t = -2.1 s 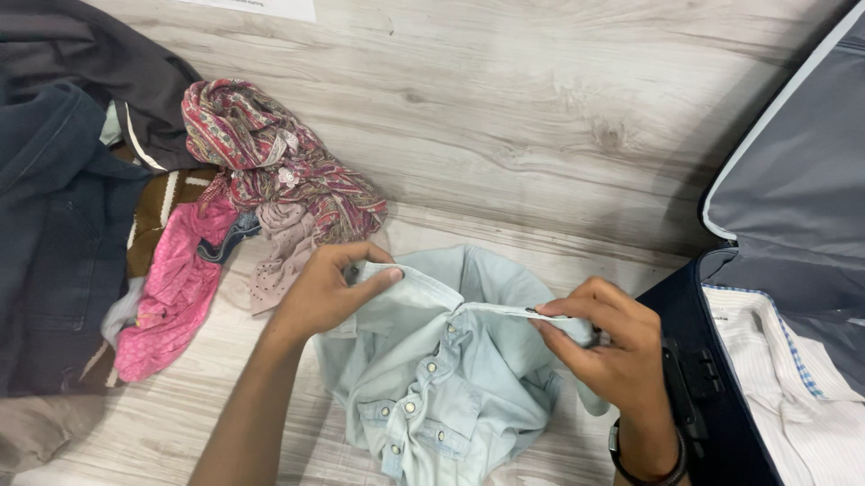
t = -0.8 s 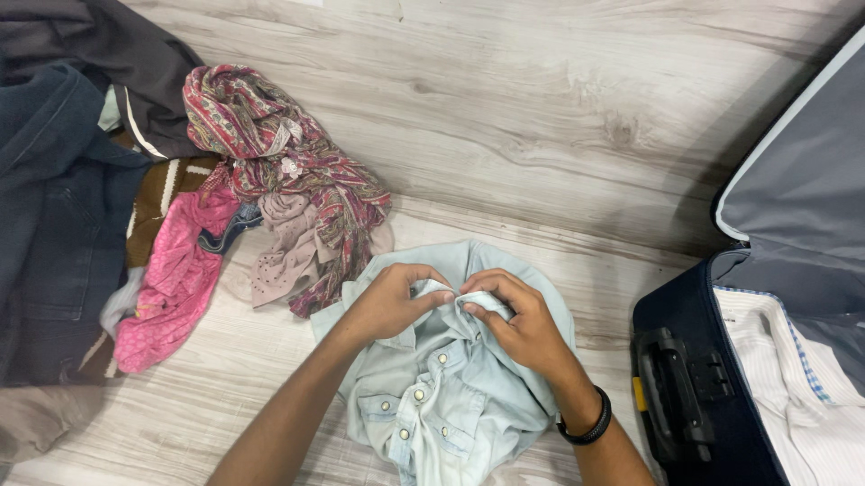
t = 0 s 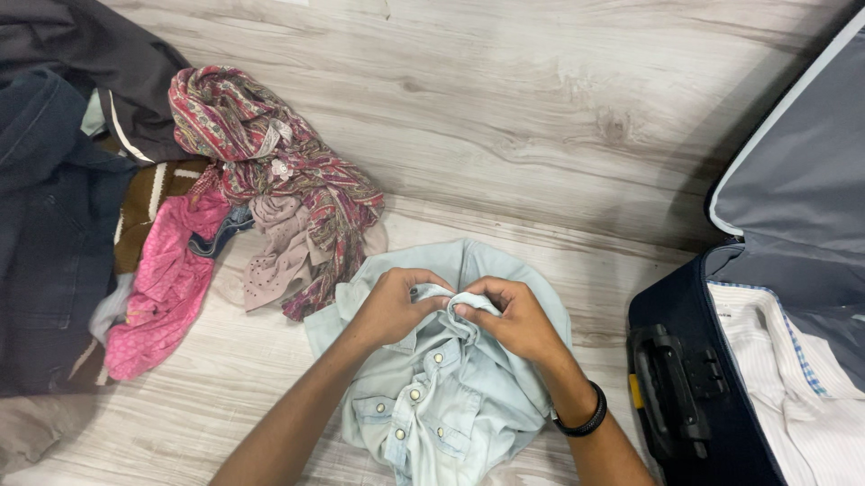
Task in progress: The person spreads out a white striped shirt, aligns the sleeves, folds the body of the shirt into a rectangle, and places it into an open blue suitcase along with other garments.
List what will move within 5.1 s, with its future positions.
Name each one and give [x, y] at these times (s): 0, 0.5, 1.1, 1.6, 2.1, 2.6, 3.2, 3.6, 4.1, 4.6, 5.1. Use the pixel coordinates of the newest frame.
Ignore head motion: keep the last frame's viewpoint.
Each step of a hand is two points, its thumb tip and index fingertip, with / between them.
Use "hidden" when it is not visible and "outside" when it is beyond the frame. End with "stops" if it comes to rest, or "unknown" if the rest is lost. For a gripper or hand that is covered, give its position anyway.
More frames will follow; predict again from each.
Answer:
left hand: [447, 304]/[448, 295] [450, 304]/[452, 293] [458, 313]/[450, 291] [453, 310]/[444, 287] [402, 286]/[416, 273] [387, 253]/[388, 254] [400, 259]/[402, 252] [424, 296]/[425, 288] [442, 295]/[434, 291] [453, 302]/[450, 295] [449, 301]/[450, 290]
right hand: [456, 311]/[456, 306] [455, 313]/[456, 303] [452, 311]/[450, 299] [450, 307]/[453, 302] [483, 310]/[511, 305] [530, 300]/[535, 290] [525, 292]/[532, 286] [510, 297]/[511, 289] [489, 333]/[487, 326] [465, 318]/[463, 300] [461, 306]/[463, 292]

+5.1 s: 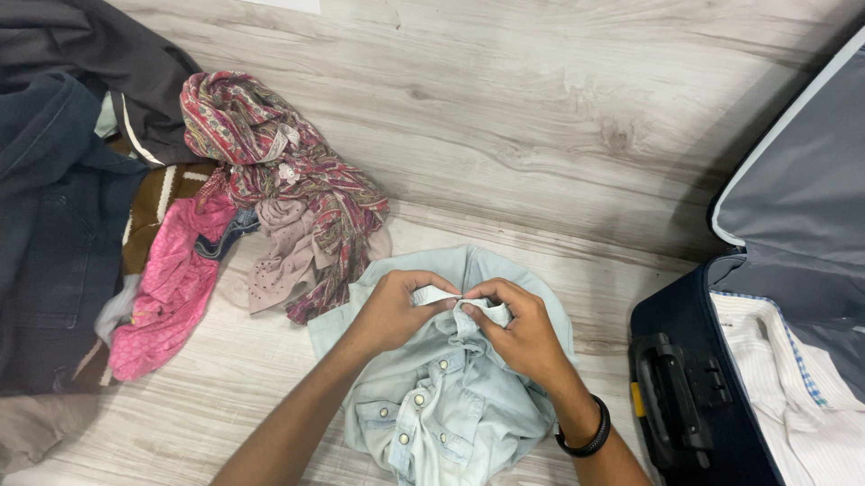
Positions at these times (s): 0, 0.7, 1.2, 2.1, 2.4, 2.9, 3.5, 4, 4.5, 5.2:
light blue denim shirt: [447, 362] [448, 362] [447, 362] [444, 364] [444, 365] [446, 364] [447, 358] [445, 345] [434, 346] [439, 336]
left hand: [453, 305]/[454, 294] [447, 311]/[452, 294] [443, 315]/[453, 293] [456, 320]/[448, 296] [452, 319]/[445, 292] [403, 310]/[412, 307] [427, 323]/[437, 268] [413, 316]/[424, 290] [378, 246]/[374, 238] [439, 345]/[446, 319]
right hand: [465, 310]/[467, 297] [460, 314]/[463, 302] [459, 313]/[463, 301] [460, 319]/[460, 305] [457, 317]/[459, 302] [528, 368]/[532, 352] [482, 339]/[482, 279] [475, 356]/[472, 323] [466, 455]/[435, 378] [544, 297]/[538, 297]

